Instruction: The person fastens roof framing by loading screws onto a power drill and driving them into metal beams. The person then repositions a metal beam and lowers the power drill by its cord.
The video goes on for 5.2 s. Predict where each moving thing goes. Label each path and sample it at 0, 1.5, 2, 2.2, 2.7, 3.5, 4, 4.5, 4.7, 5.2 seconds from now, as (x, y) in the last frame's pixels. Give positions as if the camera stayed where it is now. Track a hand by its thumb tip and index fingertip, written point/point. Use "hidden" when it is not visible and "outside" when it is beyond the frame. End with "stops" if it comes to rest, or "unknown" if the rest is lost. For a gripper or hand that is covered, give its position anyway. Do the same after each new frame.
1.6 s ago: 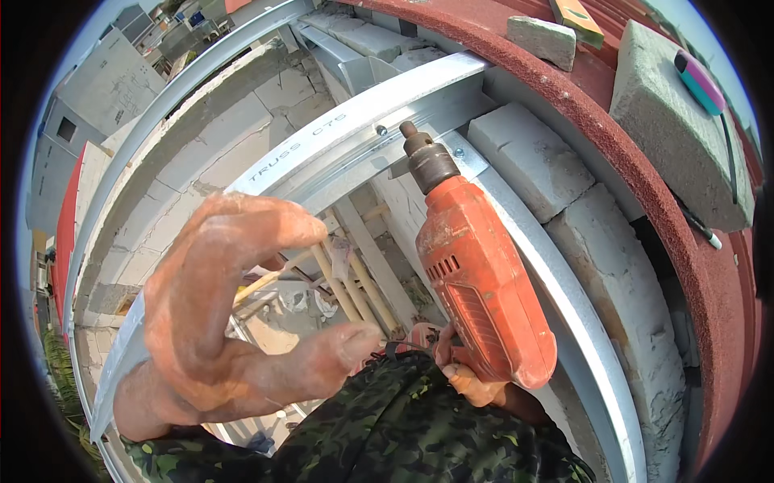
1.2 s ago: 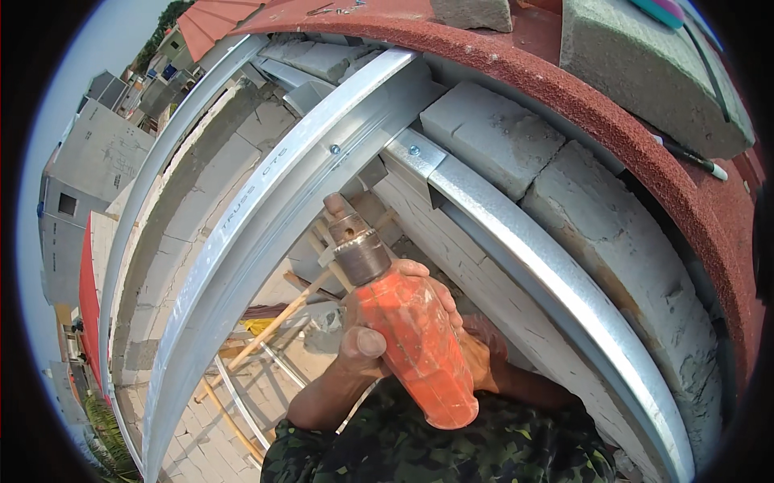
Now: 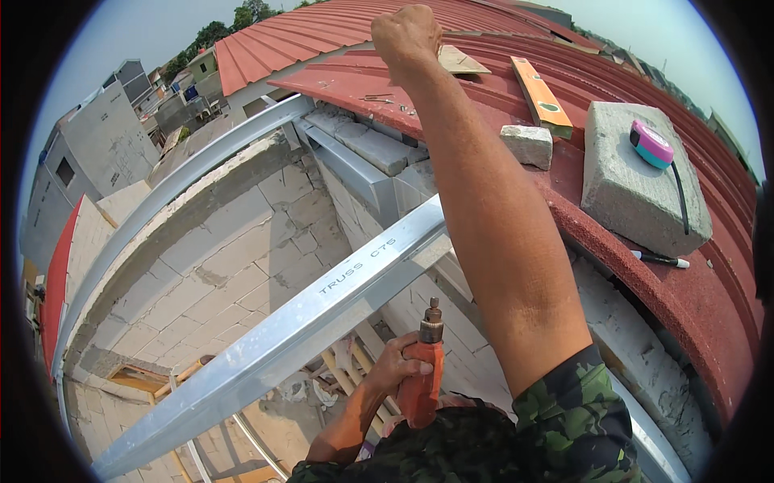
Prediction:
orange power drill: (422, 374) (416, 386) (409, 382) (406, 387) (405, 418) (409, 409) (418, 410) (417, 409) (424, 401) (434, 376)
small silver screw: hidden hidden hidden hidden hidden (429, 344) (427, 349) (411, 339) (405, 324) (405, 236)
left hand: (427, 369)/(435, 344) (423, 385)/(424, 361) (418, 384)/(420, 359) (411, 388)/(415, 359) (392, 388)/(396, 354) (410, 414)/(419, 383) (420, 416)/(427, 388) (418, 414)/(426, 382) (424, 411)/(432, 372) (446, 355)/(466, 319)
right hand: (388, 27)/(386, 33) (424, 94)/(426, 99) (414, 61)/(416, 65) (358, 26)/(355, 29) (300, 398)/(269, 390) (439, 339)/(428, 331) (432, 348)/(424, 335) (445, 352)/(434, 326) (455, 366)/(450, 346) (431, 440)/(438, 390)

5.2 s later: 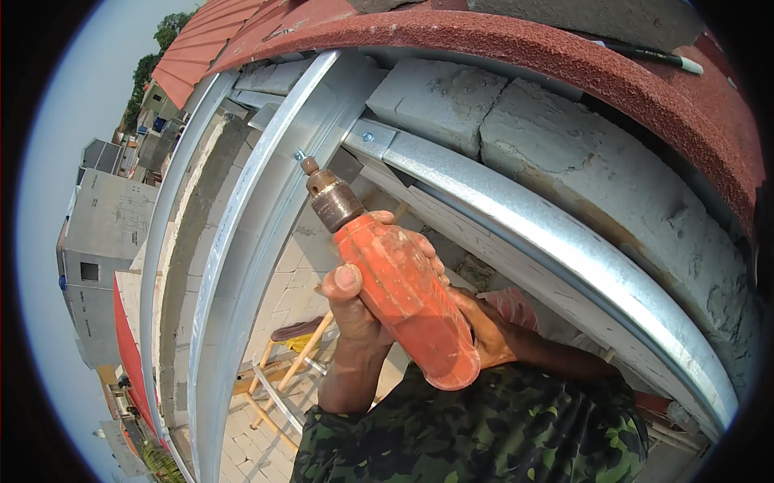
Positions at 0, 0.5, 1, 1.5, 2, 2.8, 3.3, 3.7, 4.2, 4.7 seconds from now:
orange power drill: (395, 287) (417, 255) (417, 232) (424, 221) (417, 217) (432, 204) (425, 207) (427, 206) (420, 206) (434, 222)
small silver screw: (299, 155) (315, 129) (295, 136) (303, 134) hidden hidden hidden hidden hidden (302, 148)
left hand: (339, 272)/(387, 214) (323, 205)/(396, 184) (322, 202)/(383, 177) unknown
right hand: (440, 355)/(432, 296) (436, 342)/(454, 278) (451, 330)/(447, 302) (446, 326)/(447, 278) (434, 331)/(436, 285) (445, 320)/(445, 287) (446, 324)/(442, 276) (445, 321)/(442, 274) (442, 316)/(441, 269) (456, 320)/(451, 265)

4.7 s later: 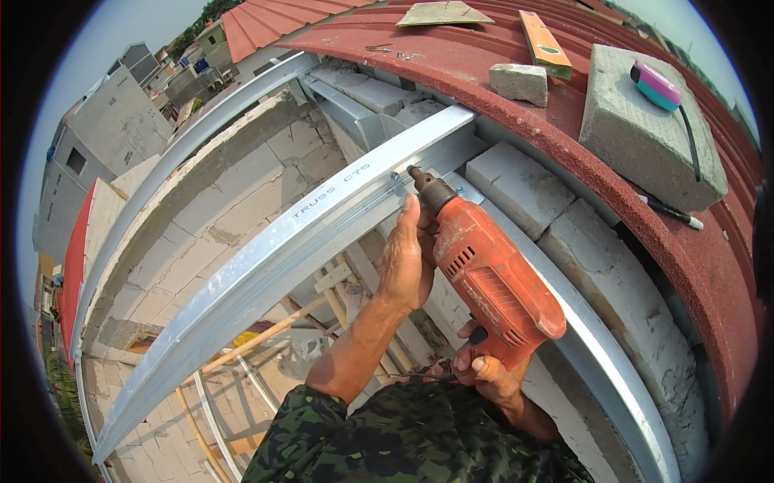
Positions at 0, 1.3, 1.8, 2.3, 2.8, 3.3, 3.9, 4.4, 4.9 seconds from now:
orange power drill: (489, 275) (496, 299) (506, 298) (507, 299) (500, 296) (506, 322) (505, 329) (494, 325) (498, 278)
small silver screw: (408, 168) hidden (412, 176) (415, 240) (463, 363) (412, 245) (423, 229) (433, 199) (421, 163)
left hand: (406, 197)/(456, 203) (399, 192)/(420, 174) (412, 179)/(419, 155) (406, 242)/(416, 230) (453, 356)/(457, 350) (390, 250)/(407, 239) (402, 223)/(422, 223) (416, 203)/(442, 196) (409, 181)/(441, 169)
right hand: (479, 357)/(479, 314) (486, 388)/(482, 341) (487, 392)/(485, 338) (486, 392)/(485, 341) (481, 387)/(482, 338) (493, 415)/(478, 373) (495, 411)/(487, 371) (472, 406)/(470, 387) (469, 373)/(480, 331)

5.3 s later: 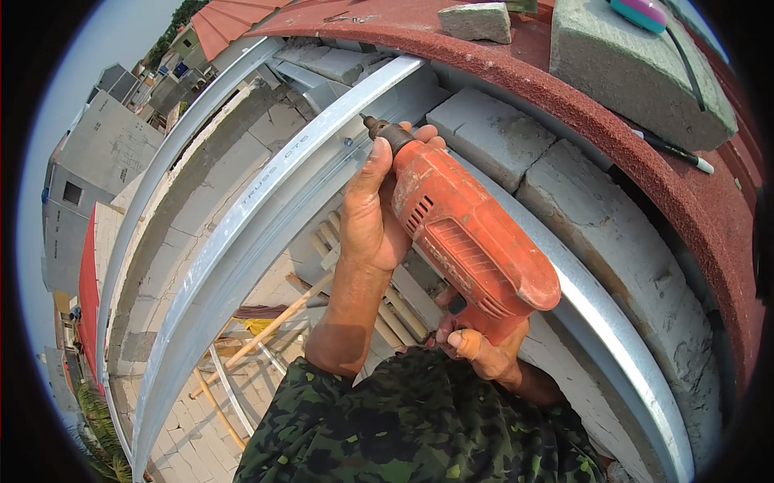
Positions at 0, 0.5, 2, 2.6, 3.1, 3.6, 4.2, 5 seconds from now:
orange power drill: (466, 227) (462, 226) (477, 213) stops
left hand: (369, 144)/(403, 131) (367, 144)/(400, 128) (430, 191)/(397, 146) (423, 192)/(393, 148) (424, 195)/(381, 154) (419, 197)/(385, 151) (420, 198)/(382, 153) (413, 199)/(379, 151)
right hand: (450, 335)/(456, 283) (447, 333)/(460, 271) (474, 333)/(461, 286) (474, 332)/(462, 286) (472, 334)/(463, 287) (470, 338)/(462, 286) (467, 335)/(461, 297) (464, 335)/(462, 291)

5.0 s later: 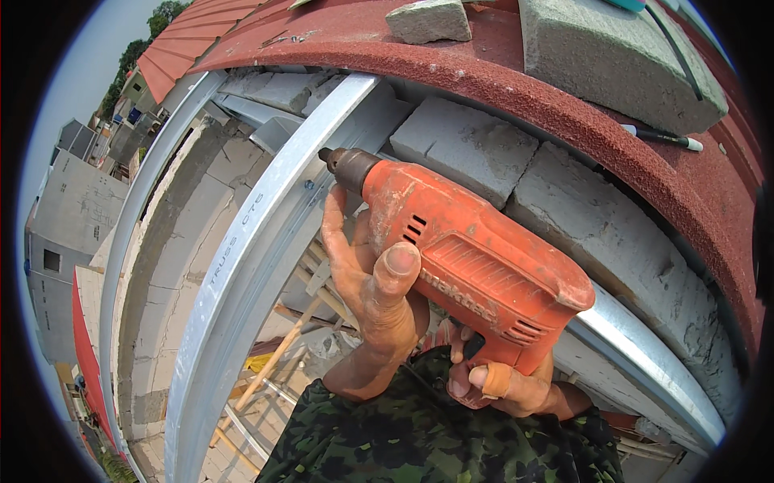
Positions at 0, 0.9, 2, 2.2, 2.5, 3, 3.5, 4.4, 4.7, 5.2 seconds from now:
left hand: (398, 256)/(345, 188) (383, 257)/(361, 206) (402, 258)/(357, 203) (402, 256)/(356, 206) (401, 260)/(357, 205) (403, 257)/(355, 204) (418, 250)/(366, 202) unknown
right hand: (475, 373)/(464, 326) (470, 374)/(460, 319) (473, 370)/(467, 317) (473, 372)/(468, 315) (473, 373)/(466, 317) (476, 370)/(466, 319) (487, 363)/(472, 311) (476, 366)/(469, 320) (478, 373)/(466, 306) (480, 375)/(467, 303)

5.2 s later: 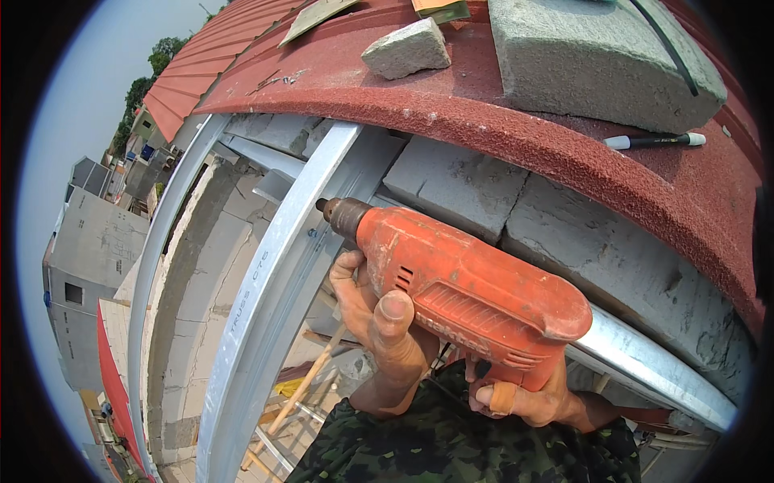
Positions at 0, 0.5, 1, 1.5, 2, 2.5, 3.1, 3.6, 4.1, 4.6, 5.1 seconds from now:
left hand: (378, 300)/(367, 249) (397, 298)/(363, 249) (392, 299)/(362, 251) (395, 296)/(361, 253) (394, 298)/(368, 251) (403, 289)/(364, 245) (374, 292)/(372, 249) (371, 294)/(371, 250) (380, 289)/(368, 247) (409, 294)/(370, 251) (410, 292)/(373, 253)
right hand: (484, 400)/(473, 331) (484, 393)/(476, 352) (481, 392)/(476, 351) (481, 391)/(476, 350) (490, 388)/(479, 347) (490, 381)/(481, 351) (487, 383)/(479, 353) (486, 388)/(480, 347) (485, 386)/(480, 349) (493, 382)/(483, 331) (493, 382)/(482, 322)

